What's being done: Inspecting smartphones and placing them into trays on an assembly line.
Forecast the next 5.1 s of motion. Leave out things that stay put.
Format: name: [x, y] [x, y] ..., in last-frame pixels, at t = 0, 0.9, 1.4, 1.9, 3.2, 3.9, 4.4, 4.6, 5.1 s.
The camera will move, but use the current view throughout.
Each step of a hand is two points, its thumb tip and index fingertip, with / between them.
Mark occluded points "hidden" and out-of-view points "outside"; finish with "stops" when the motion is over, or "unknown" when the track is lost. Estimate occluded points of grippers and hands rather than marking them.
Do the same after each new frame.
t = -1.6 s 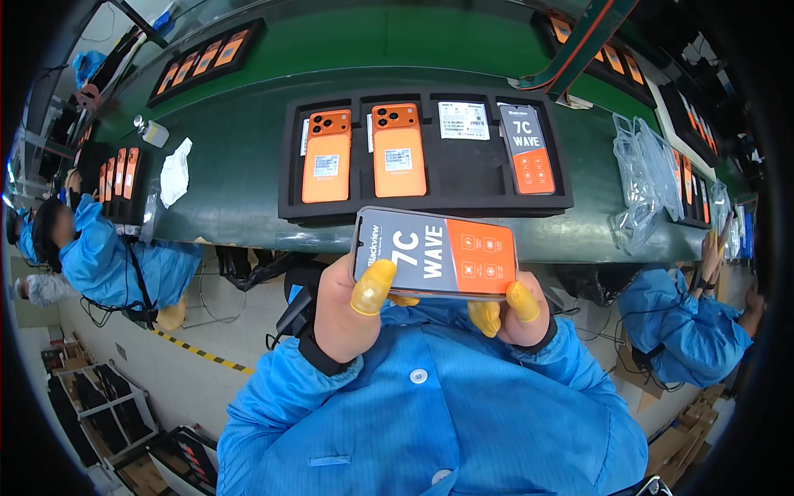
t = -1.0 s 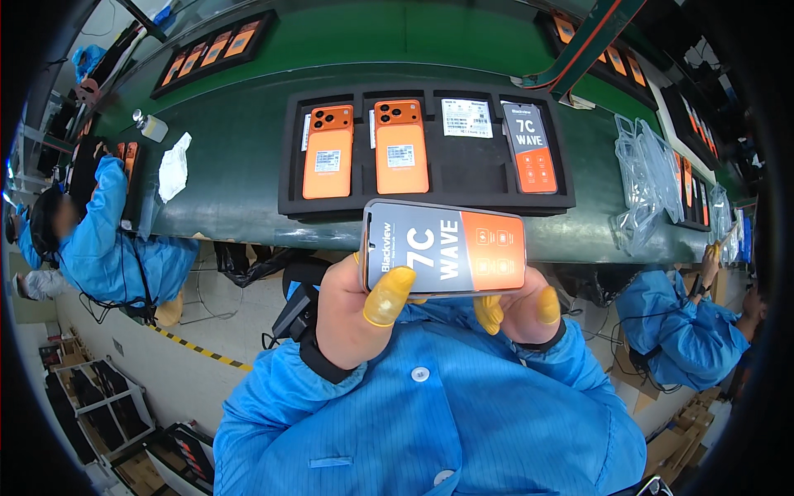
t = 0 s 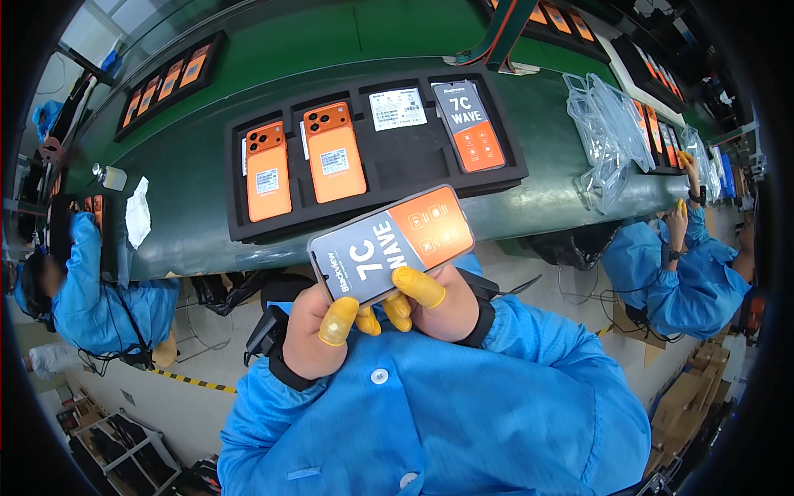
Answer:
left hand: [350, 304]/[378, 291] [354, 295]/[375, 292] [368, 303]/[381, 303] [373, 306]/[385, 309] [356, 300]/[377, 307] [371, 325]/[380, 321] [378, 344]/[385, 323] [373, 313]/[383, 311] [369, 327]/[383, 317]
right hand: [400, 270]/[380, 287] [372, 290]/[354, 302] [377, 285]/[363, 302] [378, 291]/[362, 301] [379, 281]/[366, 299] [386, 285]/[369, 308] [386, 286]/[370, 308] [382, 294]/[365, 302] [384, 304]/[366, 303]

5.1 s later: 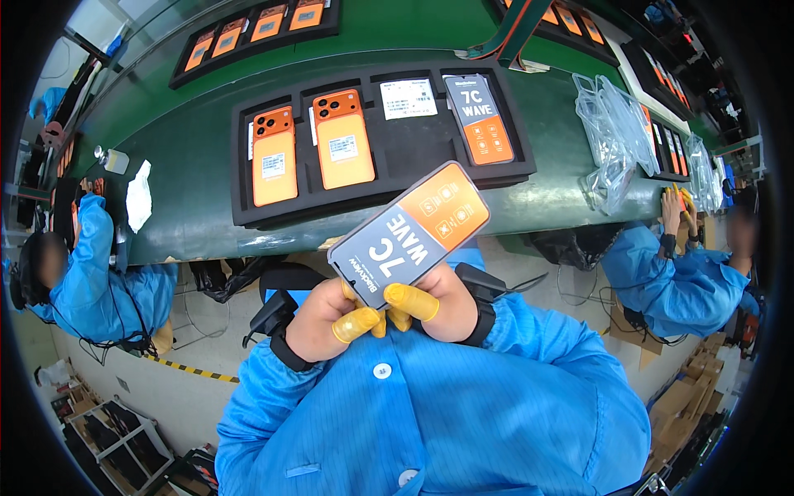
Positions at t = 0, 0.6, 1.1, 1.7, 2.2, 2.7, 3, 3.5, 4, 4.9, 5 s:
orange smartphone with 7C WAVE screen film: [408, 236] [398, 244] [396, 241] [396, 242] [403, 245] [397, 246] [393, 247] [421, 231] [398, 239] [385, 222] [389, 207]
left hand: [374, 316]/[388, 306] [386, 332]/[393, 306] [387, 329]/[395, 310] [383, 337]/[390, 302] [380, 342]/[394, 313] [388, 345]/[400, 315] [375, 360]/[393, 315] [378, 302]/[392, 288] [343, 283]/[349, 278] [318, 216]/[331, 202] [323, 199]/[337, 185]
right hand: [391, 292]/[372, 291] [391, 289]/[380, 307] [392, 287]/[386, 309] [392, 292]/[374, 302] [393, 300]/[373, 305] [394, 294]/[381, 310] [394, 293]/[381, 310] [393, 292]/[374, 285] [462, 252]/[447, 241] [450, 235]/[432, 230] [456, 227]/[434, 223]

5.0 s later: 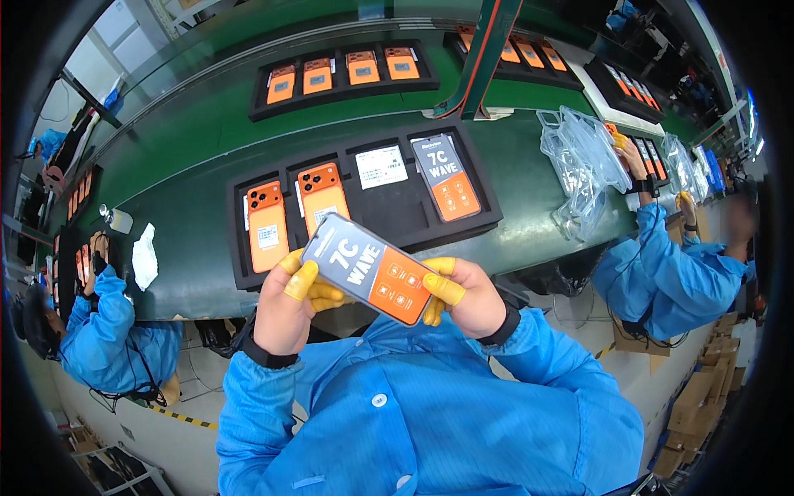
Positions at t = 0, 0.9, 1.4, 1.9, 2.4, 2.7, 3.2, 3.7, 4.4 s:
orange smartphone with 7C WAVE screen film: [368, 269] [382, 191] stops
clear phone case: hidden hidden hidden hidden [585, 206] [518, 193] [520, 195] [519, 188] hidden
left hand: [311, 266]/[322, 253] [368, 277]/[366, 246] [369, 287]/[373, 264] [363, 303]/[367, 285] [284, 282]/[291, 265] [251, 258]/[260, 244] [234, 248]/[238, 263] [309, 266]/[316, 266] [405, 305]/[405, 265]
right hand: [428, 280]/[410, 278] [402, 253]/[421, 213] [516, 183]/[524, 172] [591, 170]/[596, 166] [592, 178]/[599, 173] [528, 228]/[534, 222] [523, 222]/[530, 205] [543, 210]/[540, 195] [447, 295]/[427, 277]

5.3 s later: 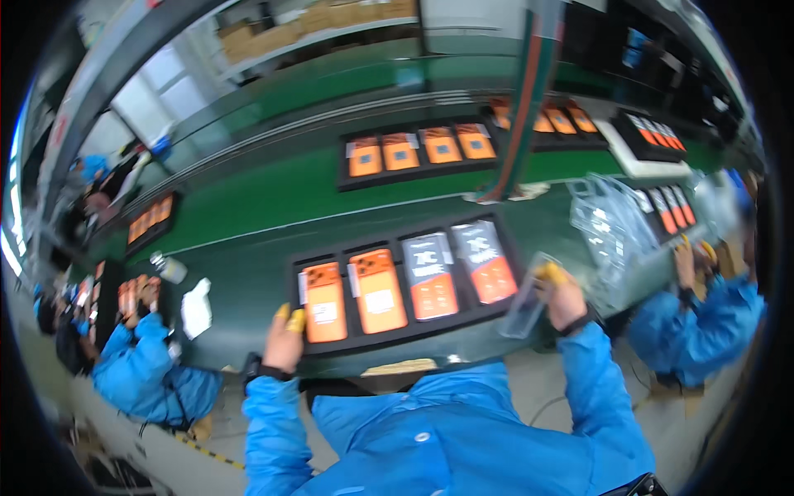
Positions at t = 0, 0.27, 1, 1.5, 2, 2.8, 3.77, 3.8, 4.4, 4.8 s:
orange smartphone with 7C WAVE screen film: [431, 275] [448, 274] [503, 262] stops
orange smartphone with 7C WAVE screen film: [377, 291] [396, 289] [453, 275] stops
clear phone case: [530, 298] [536, 307] [569, 323] [567, 326] [575, 318] [581, 306] [402, 323] [400, 324] [408, 330] [405, 328]
black foam phone tray: [404, 285] [422, 284] [476, 273] stops
black foam phone tray: [419, 153] [419, 153] [419, 153] [417, 158] [304, 222] [279, 276] [278, 288] stops
left hand: [297, 321]/[288, 307] [317, 311]/[308, 301] [325, 189]/[325, 191] [331, 173]/[336, 174] [233, 286]/[240, 284] [237, 371]/[253, 371] [391, 322]/[393, 329] [388, 319]/[390, 326] [395, 326]/[399, 333] [395, 326]/[397, 328]
right hand: [549, 267]/[538, 268] [563, 277]/[551, 273] [598, 299]/[589, 288] [596, 304]/[588, 294] [603, 293]/[592, 285] [605, 292]/[598, 283] [519, 314]/[527, 296] [526, 307]/[534, 289] [491, 283]/[519, 266] [487, 279]/[516, 263]

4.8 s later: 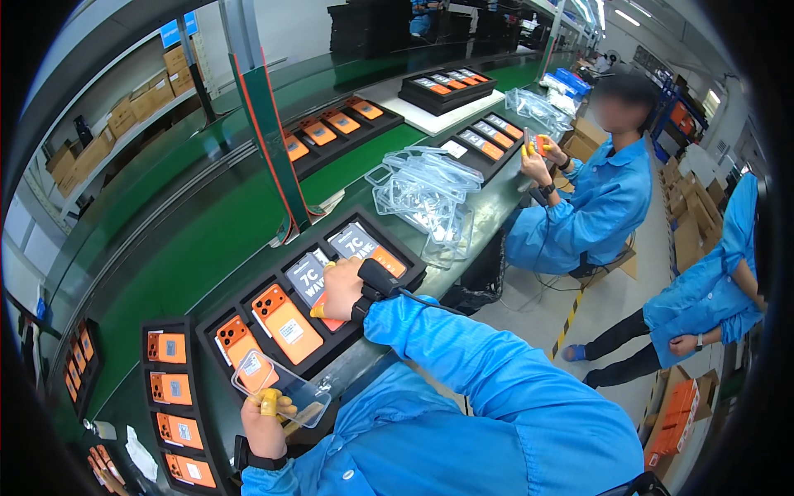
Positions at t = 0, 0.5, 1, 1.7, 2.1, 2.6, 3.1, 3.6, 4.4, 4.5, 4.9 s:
orange smartphone with 7C WAVE screen film: [287, 324] [287, 324] [287, 324] [283, 319] [280, 302] [295, 308] [266, 413] [272, 420] stops
clear phone case: [280, 389] [278, 384] [275, 387] [265, 402] [255, 410] [259, 403] [258, 411] [268, 417] stops
left hand: [270, 392]/[274, 393] [264, 388]/[273, 387] [263, 391]/[270, 386] [252, 406]/[261, 402] [244, 417]/[253, 411] [245, 409]/[255, 401] [235, 430]/[250, 401] [244, 425]/[260, 405] [244, 428]/[255, 401] [243, 430]/[255, 403] [232, 429]/[253, 399]
right hand: [321, 309]/[340, 279] [328, 281]/[333, 269] [307, 322]/[319, 301] [288, 350]/[305, 318] [291, 321]/[306, 309] [323, 309]/[310, 292] [297, 404]/[268, 384] [302, 410]/[275, 391] [304, 408]/[283, 390] [304, 408]/[283, 390] [312, 412]/[286, 399]

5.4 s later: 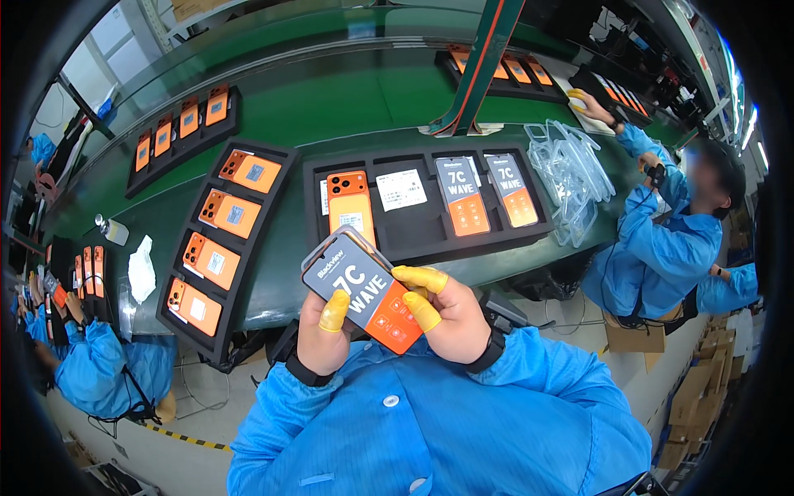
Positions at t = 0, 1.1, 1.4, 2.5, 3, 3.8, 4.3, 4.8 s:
orange smartphone with 7C WAVE screen film: [363, 294] [380, 305] [378, 308] [377, 287] [381, 284] [386, 280] [391, 279] [369, 291]
clear phone case: [362, 289] [380, 305] [378, 308] [377, 287] [381, 284] [386, 280] [391, 279] [369, 291]
left hand: [338, 292]/[348, 267] [348, 293]/[368, 281] [346, 297]/[365, 284] [344, 294]/[358, 276] [348, 297]/[363, 278] [352, 295]/[370, 272] [338, 293]/[353, 277] [375, 305]/[406, 300]
right hand: [409, 300]/[394, 275] [434, 343]/[420, 327] [432, 338]/[424, 337] [417, 335]/[414, 341] [426, 327]/[413, 327] [435, 322]/[424, 325] [456, 313]/[436, 317] [418, 316]/[408, 327]

